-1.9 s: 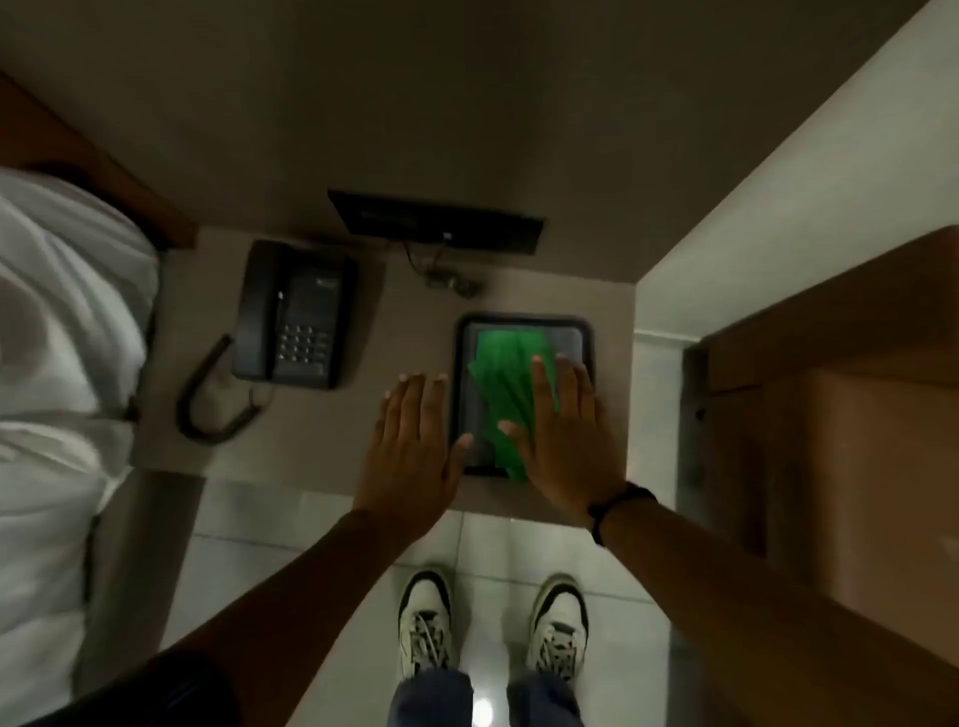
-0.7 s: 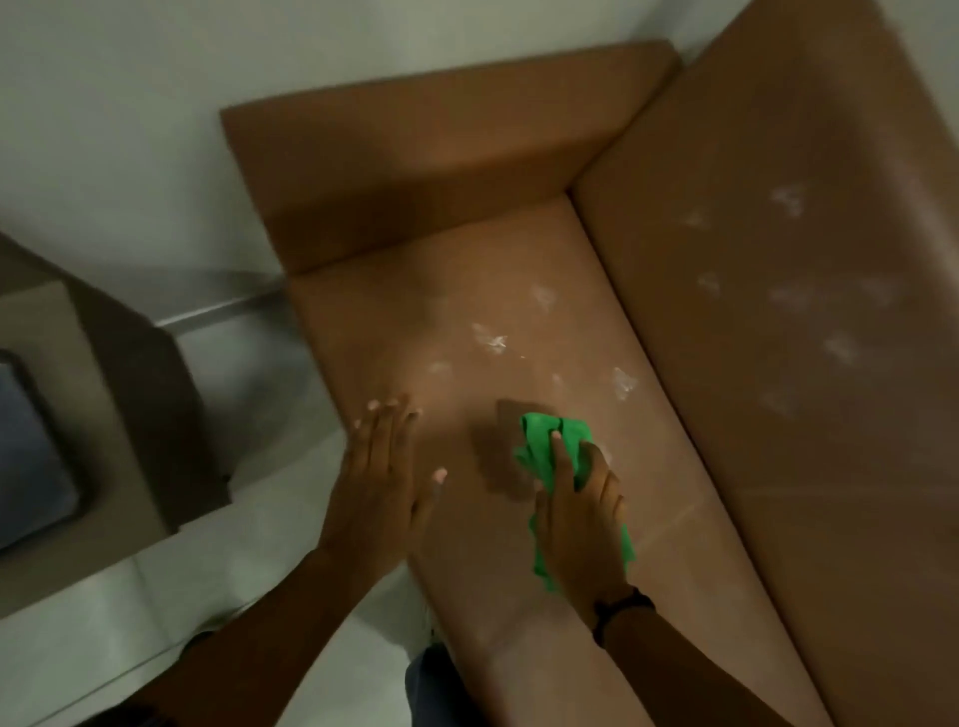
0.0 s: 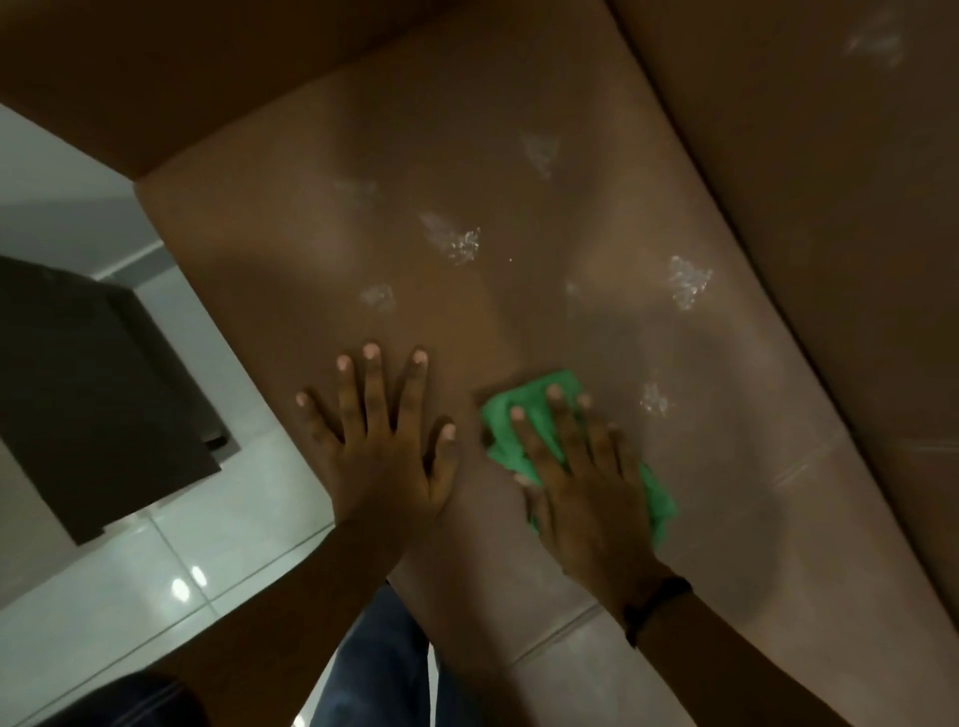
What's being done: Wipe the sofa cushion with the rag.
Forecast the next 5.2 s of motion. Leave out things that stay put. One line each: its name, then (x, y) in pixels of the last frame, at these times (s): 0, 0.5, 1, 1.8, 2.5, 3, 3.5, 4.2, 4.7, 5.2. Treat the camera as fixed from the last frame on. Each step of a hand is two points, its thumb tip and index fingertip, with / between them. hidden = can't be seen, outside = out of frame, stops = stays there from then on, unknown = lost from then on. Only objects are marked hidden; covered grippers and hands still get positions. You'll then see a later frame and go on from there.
green rag: (565, 444) (658, 428) (717, 374) (680, 309) (583, 327) (561, 302) (596, 202) (540, 192) (514, 245) (497, 337)
left hand: (442, 420)/(401, 354) (439, 420)/(400, 356) (519, 419)/(506, 347) (519, 423)/(507, 349) (520, 422)/(507, 350) (520, 423)/(507, 349) (520, 435)/(510, 355) (520, 434)/(511, 354) (501, 418)/(472, 348) (369, 361)/(293, 321)
right hand: (524, 458)/(530, 393) (614, 432)/(649, 378) (663, 349)/(705, 304) (635, 297)/(656, 244) (543, 354)/(547, 293) (531, 321)/(533, 264) (559, 198)/(589, 142) (520, 204)/(529, 144) (478, 265)/(478, 201) (451, 352)/(445, 289)

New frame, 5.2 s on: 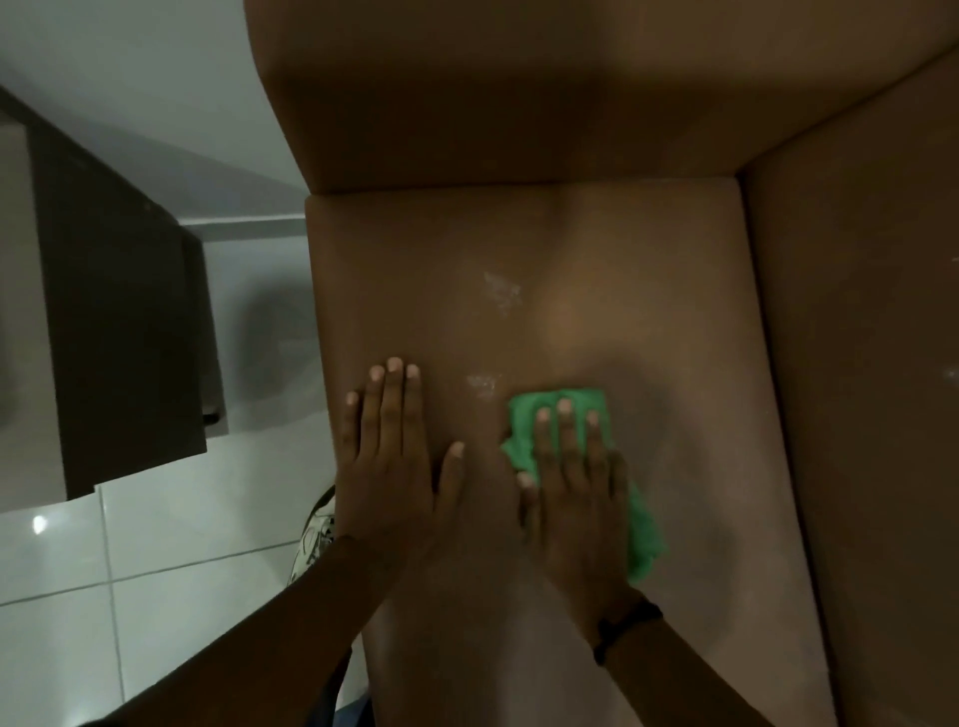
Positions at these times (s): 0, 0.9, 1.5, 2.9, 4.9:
green rag: (574, 465) (506, 423) (530, 304) (729, 335) outside
left hand: (451, 438)/(396, 372) (442, 439)/(402, 374) (443, 436)/(399, 369) (594, 307)/(575, 239) (709, 470)/(711, 399)
right hand: (524, 459)/(542, 400) (464, 445)/(471, 382) (485, 317)/(491, 260) (706, 344)/(724, 302) outside

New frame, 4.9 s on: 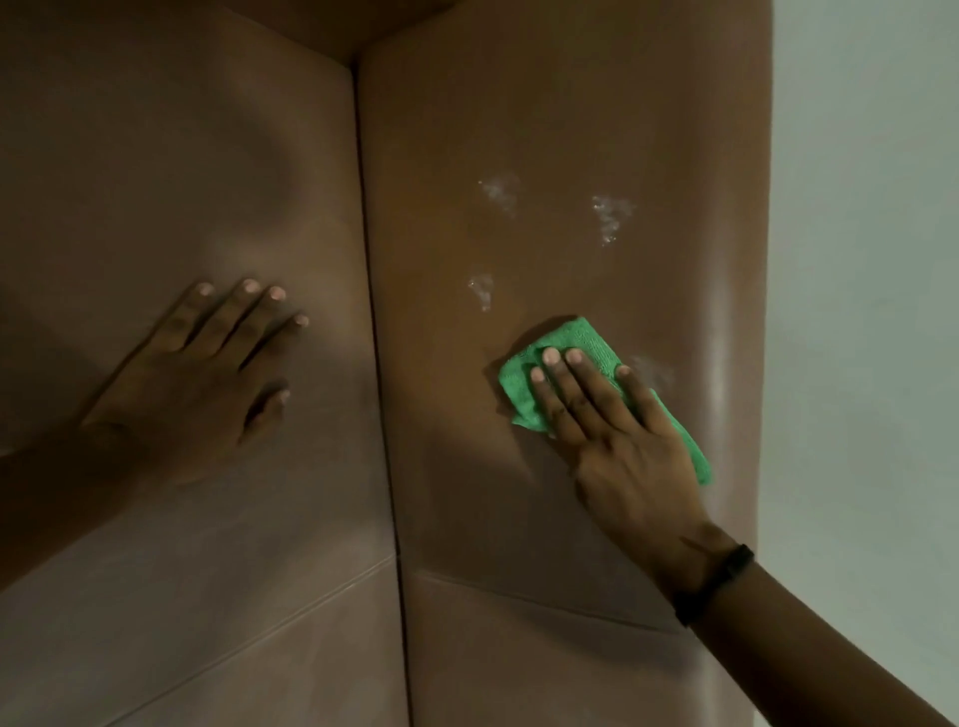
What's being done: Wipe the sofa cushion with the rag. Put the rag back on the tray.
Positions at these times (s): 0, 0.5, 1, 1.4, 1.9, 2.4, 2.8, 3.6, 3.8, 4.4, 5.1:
green rag: (593, 396) (551, 359) (505, 320) (507, 283) (520, 254) (535, 221) (489, 247) (350, 139) (331, 206) (316, 311) hidden

